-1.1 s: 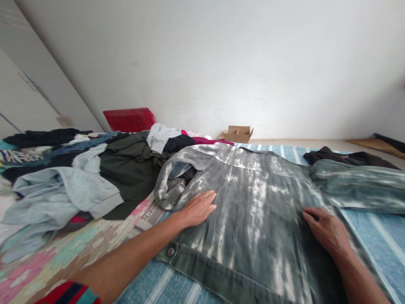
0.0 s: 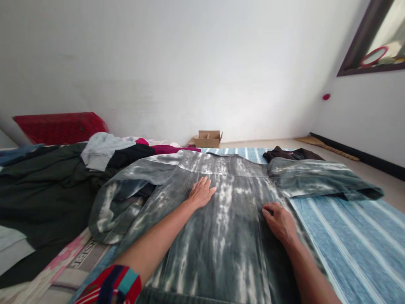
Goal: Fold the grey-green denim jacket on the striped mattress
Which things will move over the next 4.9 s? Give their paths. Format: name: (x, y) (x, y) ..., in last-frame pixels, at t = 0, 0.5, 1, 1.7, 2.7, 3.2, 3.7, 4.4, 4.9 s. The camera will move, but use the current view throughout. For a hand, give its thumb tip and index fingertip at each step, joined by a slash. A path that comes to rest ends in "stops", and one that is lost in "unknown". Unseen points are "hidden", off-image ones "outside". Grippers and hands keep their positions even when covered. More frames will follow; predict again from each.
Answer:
left hand: (214, 188)/(209, 182) (211, 183)/(205, 175) (210, 182)/(204, 175) (255, 180)/(245, 172) (252, 163)/(244, 158) (253, 164)/(244, 159) (253, 163)/(245, 159) (262, 172)/(254, 165) (268, 182)/(262, 173)

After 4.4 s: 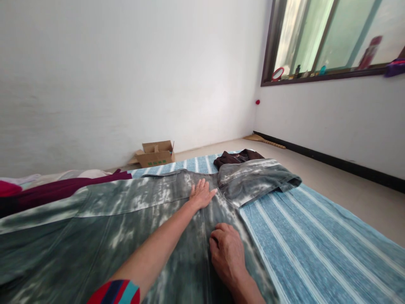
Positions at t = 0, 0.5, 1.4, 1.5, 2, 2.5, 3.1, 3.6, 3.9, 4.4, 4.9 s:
left hand: (215, 189)/(208, 182) (222, 201)/(215, 190) (220, 221)/(212, 208) (220, 221)/(212, 208) (222, 222)/(213, 208) (222, 228)/(214, 213) (223, 249)/(215, 227) (224, 249)/(215, 227) (225, 249)/(215, 227) (223, 248)/(214, 226) (222, 255)/(215, 233)
right hand: (215, 238)/(210, 246) (216, 238)/(212, 244) (220, 235)/(215, 234) (221, 235)/(216, 234) (225, 269)/(230, 248) (224, 271)/(232, 242) (225, 262)/(232, 247) (229, 255)/(236, 243) (229, 255)/(236, 243) (227, 256)/(236, 245) (227, 264)/(234, 250)

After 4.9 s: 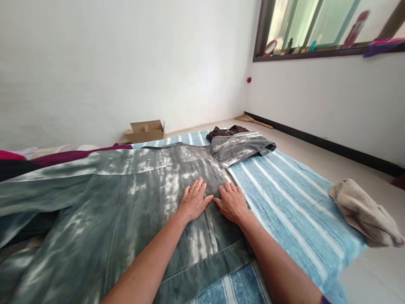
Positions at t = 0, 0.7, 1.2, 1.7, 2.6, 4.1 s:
left hand: (211, 196)/(205, 185) (210, 210)/(205, 199) (208, 210)/(203, 199) (206, 208)/(200, 199) (203, 197)/(200, 187) (203, 193)/(199, 184)
right hand: (215, 199)/(220, 192) (226, 212)/(222, 206) (231, 211)/(222, 208) unknown

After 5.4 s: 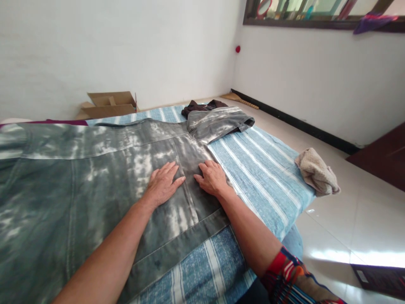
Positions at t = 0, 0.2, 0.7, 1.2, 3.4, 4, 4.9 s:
right hand: (195, 176)/(200, 172) (195, 175)/(199, 172) (195, 176)/(200, 172) (217, 265)/(210, 262) unknown

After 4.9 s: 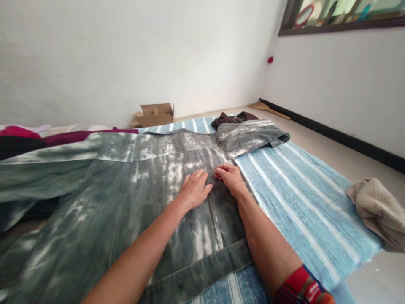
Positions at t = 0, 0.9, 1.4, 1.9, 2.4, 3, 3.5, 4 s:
left hand: (211, 184)/(209, 175) (202, 160)/(196, 155) (190, 147)/(178, 145) (180, 146)/(170, 142) stops
right hand: (217, 169)/(214, 172) (215, 171)/(215, 173) (213, 172)/(212, 175) (212, 174)/(210, 177) stops

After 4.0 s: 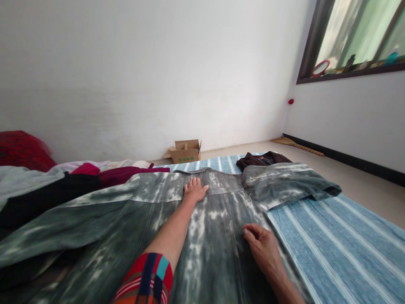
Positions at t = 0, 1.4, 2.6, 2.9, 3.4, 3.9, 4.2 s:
grey-green denim jacket: (187, 230) (187, 230) (187, 230) (187, 230) (187, 230) (187, 230) (205, 217)
left hand: (207, 185)/(199, 179) (241, 197)/(233, 188) unknown
right hand: (245, 229)/(240, 233) (246, 227)/(240, 231) (247, 228)/(242, 233) (247, 228)/(242, 234) (280, 235)/(280, 236) (281, 237)/(281, 236) (283, 238)/(284, 244)

